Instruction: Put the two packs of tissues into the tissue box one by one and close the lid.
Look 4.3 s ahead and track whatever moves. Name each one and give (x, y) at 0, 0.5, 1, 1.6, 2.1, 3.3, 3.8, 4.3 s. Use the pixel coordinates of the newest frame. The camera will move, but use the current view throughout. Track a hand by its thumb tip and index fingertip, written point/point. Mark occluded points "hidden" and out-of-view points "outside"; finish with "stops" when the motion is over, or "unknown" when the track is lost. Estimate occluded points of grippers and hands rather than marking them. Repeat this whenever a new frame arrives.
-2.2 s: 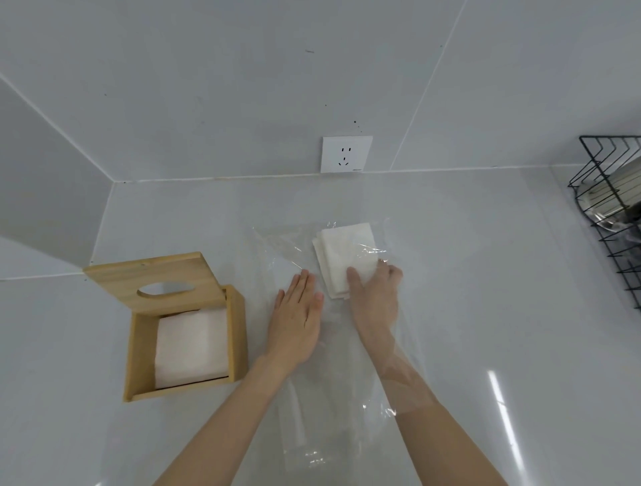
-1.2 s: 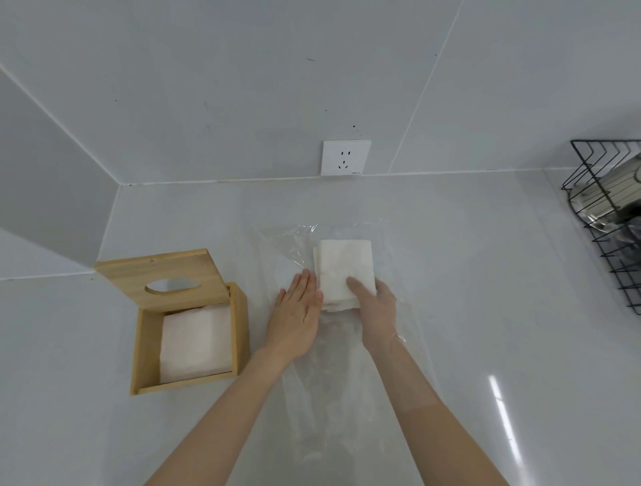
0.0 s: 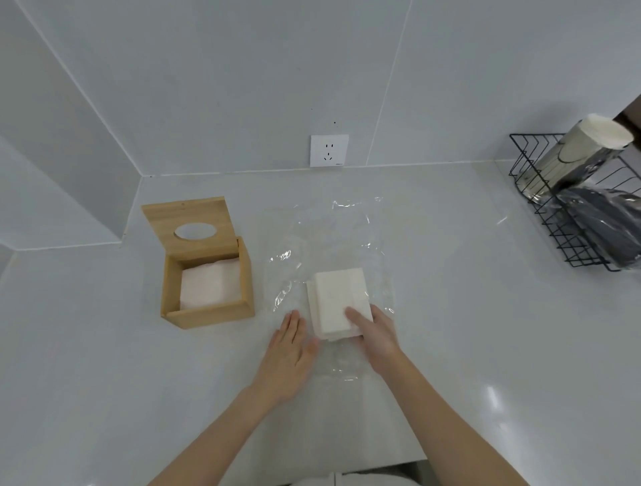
white tissue stack: (340, 303) (341, 382) (361, 381) (270, 320) (188, 275) (198, 279) (203, 280) (206, 282)
clear plastic wrapper: (329, 276) (332, 293) (328, 285) stops
left hand: (313, 336)/(299, 314) (302, 339)/(304, 314) (297, 317)/(301, 315) (255, 306)/(260, 302) (158, 265)/(167, 266) (178, 269)/(174, 277) (195, 294)/(186, 263) (190, 301)/(181, 284)
right hand: (344, 312)/(346, 306) (355, 381)/(351, 373) (383, 372)/(366, 360) (294, 299)/(289, 296) (228, 258)/(231, 258) (236, 291)/(235, 285) (237, 278)/(234, 261) (244, 286)/(246, 257)

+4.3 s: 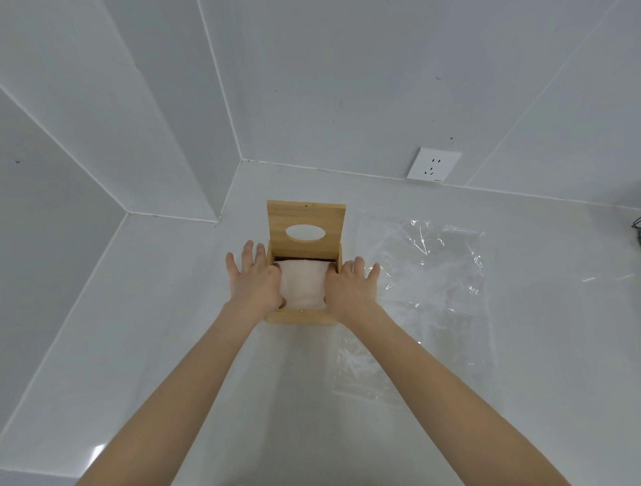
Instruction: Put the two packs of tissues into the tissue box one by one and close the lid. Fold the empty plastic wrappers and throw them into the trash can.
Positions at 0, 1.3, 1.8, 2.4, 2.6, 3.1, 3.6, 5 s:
wooden tissue box lid: (306, 230) (306, 231) (309, 241) (307, 269) (305, 277) (304, 280) (298, 278) (298, 278)
left hand: (280, 298)/(272, 278) (282, 216)/(275, 188) (294, 251)/(288, 208) (283, 331)/(283, 292) (286, 342)/(284, 308) (298, 340)/(289, 311) (393, 299)/(381, 267) (384, 316)/(367, 266)
right hand: (334, 294)/(338, 264) (337, 240)/(324, 198) (341, 258)/(328, 215) (335, 319)/(322, 286) (334, 340)/(321, 313) (339, 342)/(323, 305) (456, 296)/(447, 277) (492, 319)/(494, 303)

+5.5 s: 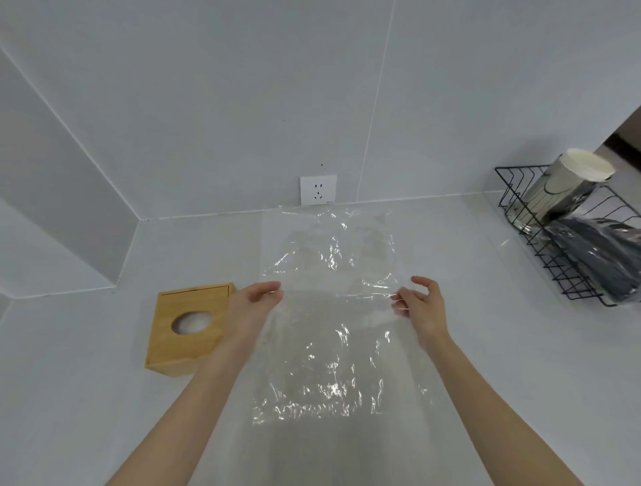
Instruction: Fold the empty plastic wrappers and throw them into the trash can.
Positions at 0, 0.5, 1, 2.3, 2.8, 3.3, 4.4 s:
clear plastic wrapper: (330, 313) (328, 324) (320, 315) (311, 309) (292, 315) (274, 284) (294, 337)
left hand: (282, 292)/(280, 282) (255, 289)/(255, 280) (252, 285)/(252, 280) (242, 268)/(290, 278) (260, 301)/(270, 286) (245, 312)/(255, 283) (254, 312)/(257, 294)
right hand: (404, 293)/(411, 280) (397, 293)/(391, 273) (402, 291)/(394, 283) (344, 275)/(333, 274) (339, 297)/(333, 299) (354, 288)/(345, 279) (330, 315)/(328, 280)

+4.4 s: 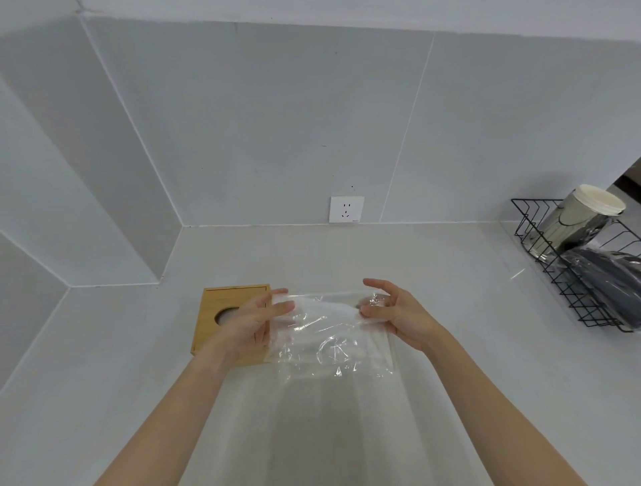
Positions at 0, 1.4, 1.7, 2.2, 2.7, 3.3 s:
clear plastic wrapper: (330, 333) outside outside outside outside outside
left hand: (295, 308)/(296, 293) outside outside outside outside outside
right hand: (361, 317)/(359, 286) (180, 464)/(175, 464) outside outside outside outside

